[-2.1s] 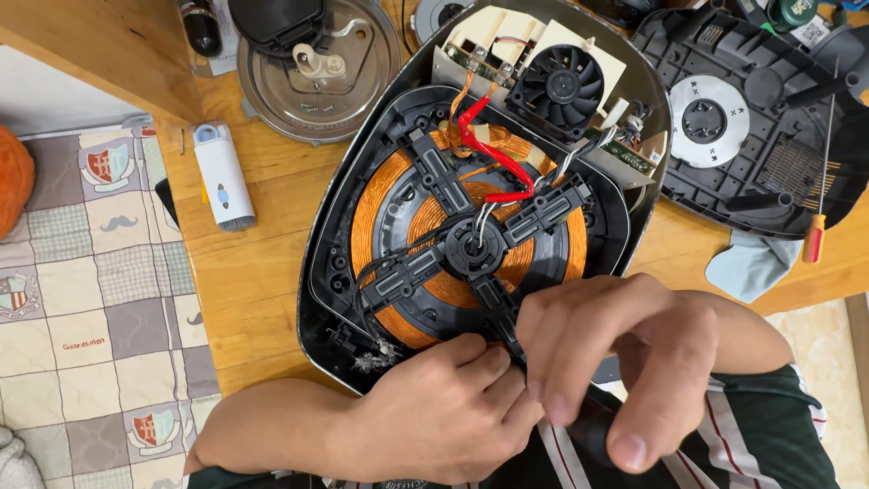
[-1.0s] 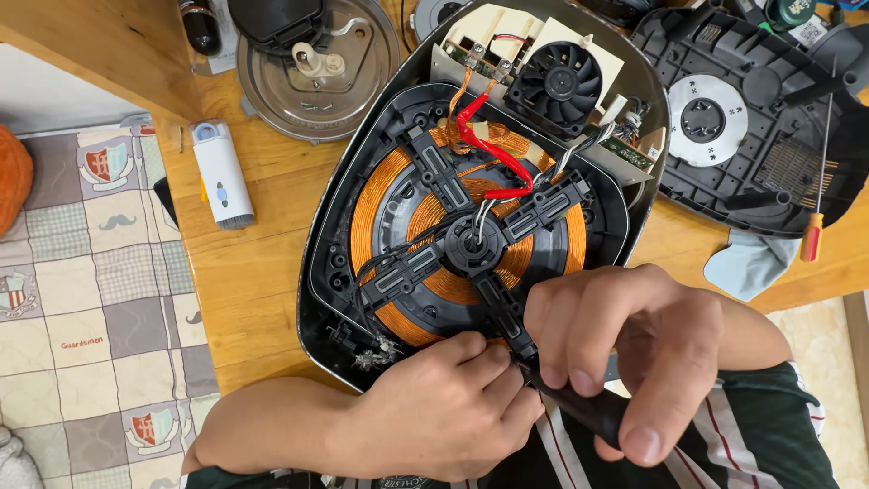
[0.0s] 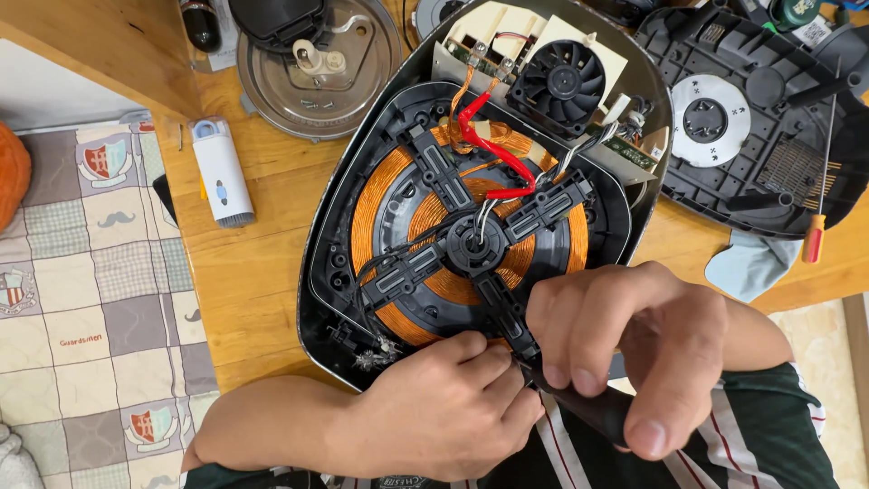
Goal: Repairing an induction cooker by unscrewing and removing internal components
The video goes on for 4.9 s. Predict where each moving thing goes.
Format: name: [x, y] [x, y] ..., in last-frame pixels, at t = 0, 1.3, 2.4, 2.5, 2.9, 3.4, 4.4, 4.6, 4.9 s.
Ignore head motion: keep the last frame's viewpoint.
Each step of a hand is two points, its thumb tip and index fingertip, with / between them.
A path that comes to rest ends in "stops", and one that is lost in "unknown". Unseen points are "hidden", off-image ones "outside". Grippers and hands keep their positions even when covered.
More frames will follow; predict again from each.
black-handled screwdriver: [587, 405] [590, 406] [603, 410] [604, 412] [605, 409] [597, 406] [611, 424] [597, 417] [604, 423]
right hand: [639, 453]/[644, 443] [607, 464]/[659, 448] [629, 446]/[661, 444] [647, 444]/[654, 441] [650, 438]/[650, 436] [616, 455]/[654, 441] [664, 458]/[653, 453] [656, 458]/[658, 455] [662, 444]/[658, 451]

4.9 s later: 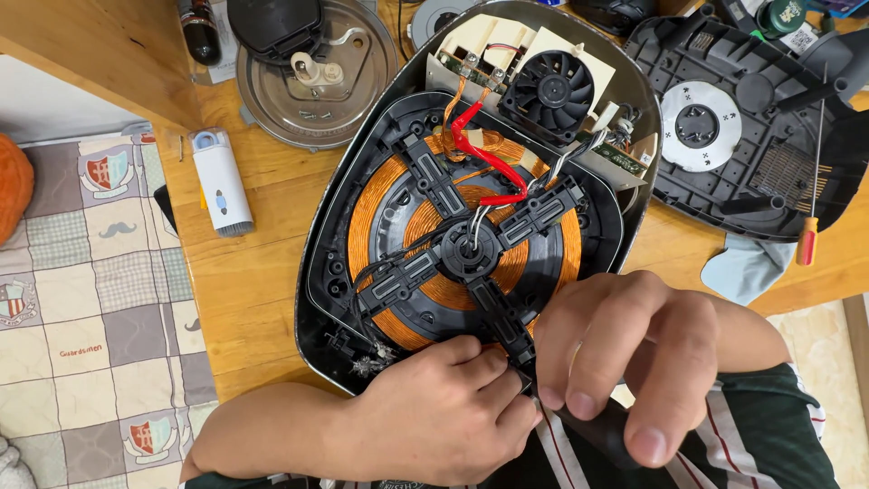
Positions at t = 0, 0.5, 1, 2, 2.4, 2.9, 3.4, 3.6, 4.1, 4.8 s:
left hand: [521, 419]/[498, 415] [533, 419]/[496, 415] [524, 423]/[497, 417] [520, 428]/[509, 410] [518, 424]/[515, 405] [517, 422]/[505, 411] [521, 423]/[495, 419] [525, 424]/[504, 410] [526, 425]/[502, 411] [519, 421]/[495, 418]
right hand: [651, 445]/[647, 452] [649, 446]/[645, 455] [635, 463]/[647, 459] [614, 472]/[650, 448] [632, 458]/[627, 452] [629, 460]/[625, 456] [622, 466]/[630, 455] [628, 464]/[631, 452] [629, 470]/[632, 452] [642, 439]/[630, 448]

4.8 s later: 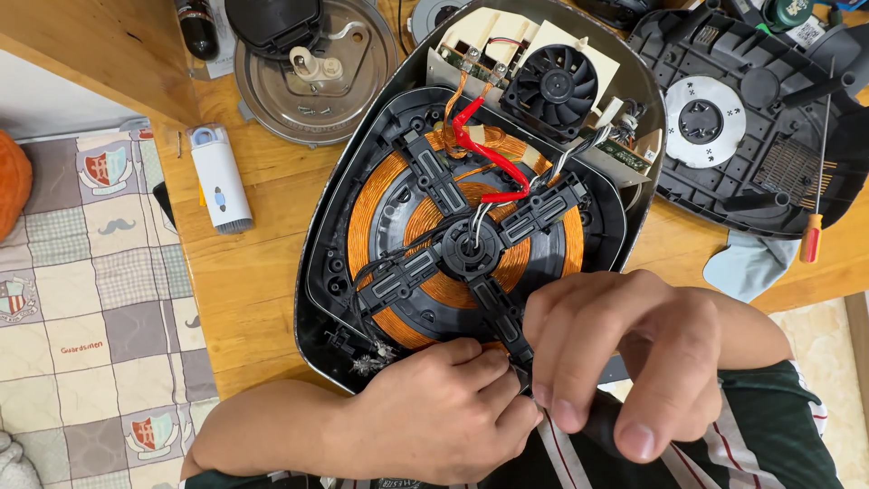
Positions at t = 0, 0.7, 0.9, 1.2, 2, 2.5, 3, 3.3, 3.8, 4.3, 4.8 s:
right hand: [646, 440]/[633, 449] [635, 461]/[636, 453] [641, 450]/[631, 453] [643, 465]/[635, 460] [631, 472]/[640, 459] [633, 461]/[632, 455] [630, 447]/[626, 452] [627, 460]/[629, 456] [638, 435]/[620, 453] [665, 428]/[631, 471] [652, 441]/[631, 461]

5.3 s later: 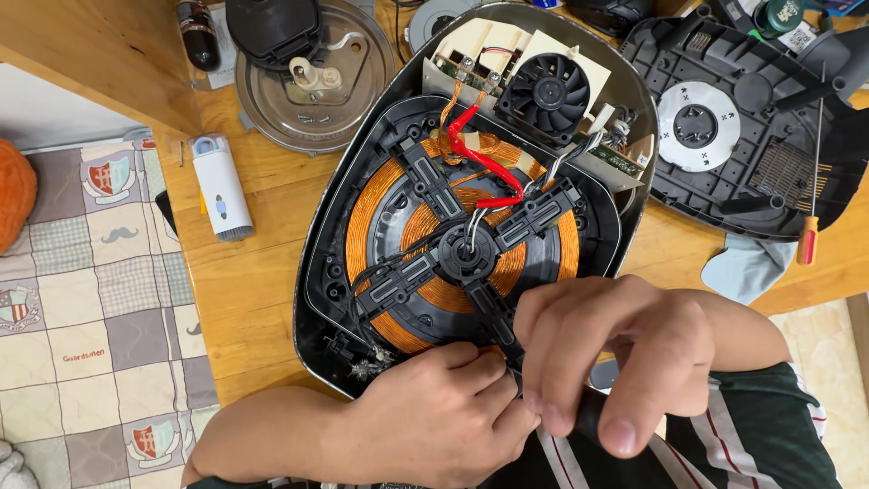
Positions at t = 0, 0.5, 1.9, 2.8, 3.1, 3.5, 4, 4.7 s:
right hand: [652, 414]/[619, 445] [649, 412]/[622, 453] [642, 424]/[628, 450] [637, 434]/[624, 461] [635, 439]/[623, 453] [633, 441]/[627, 451] [634, 448]/[626, 454] [643, 439]/[628, 461]

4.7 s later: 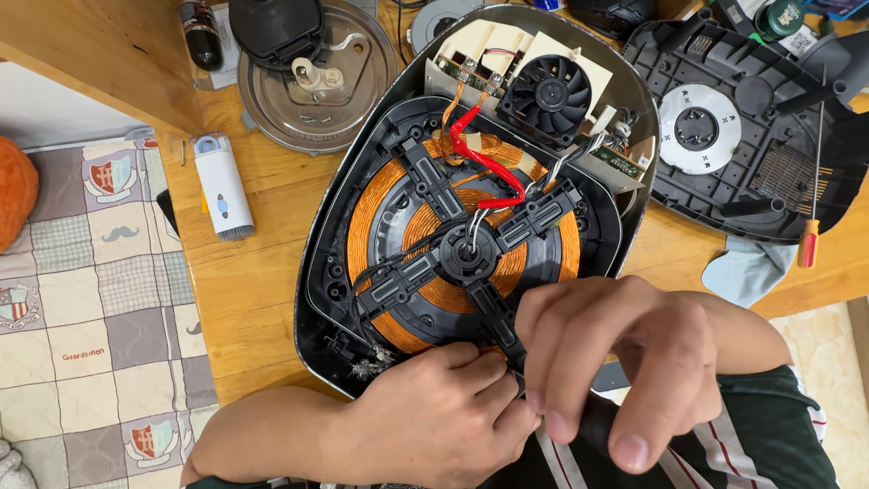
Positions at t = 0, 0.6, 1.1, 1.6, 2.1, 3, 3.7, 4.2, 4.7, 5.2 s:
black-handled screwdriver: [591, 421] [592, 419] [590, 415] [588, 418] [587, 418] [591, 429] [593, 424] [600, 427] [606, 429] [606, 435]
right hand: [645, 438]/[629, 460] [636, 445]/[636, 450] [637, 453]/[636, 449] [636, 452]/[633, 452] [615, 469]/[636, 449] [639, 460]/[634, 460] [619, 480]/[649, 463] [650, 470]/[649, 463] [656, 464]/[650, 463] [663, 468]/[651, 472]

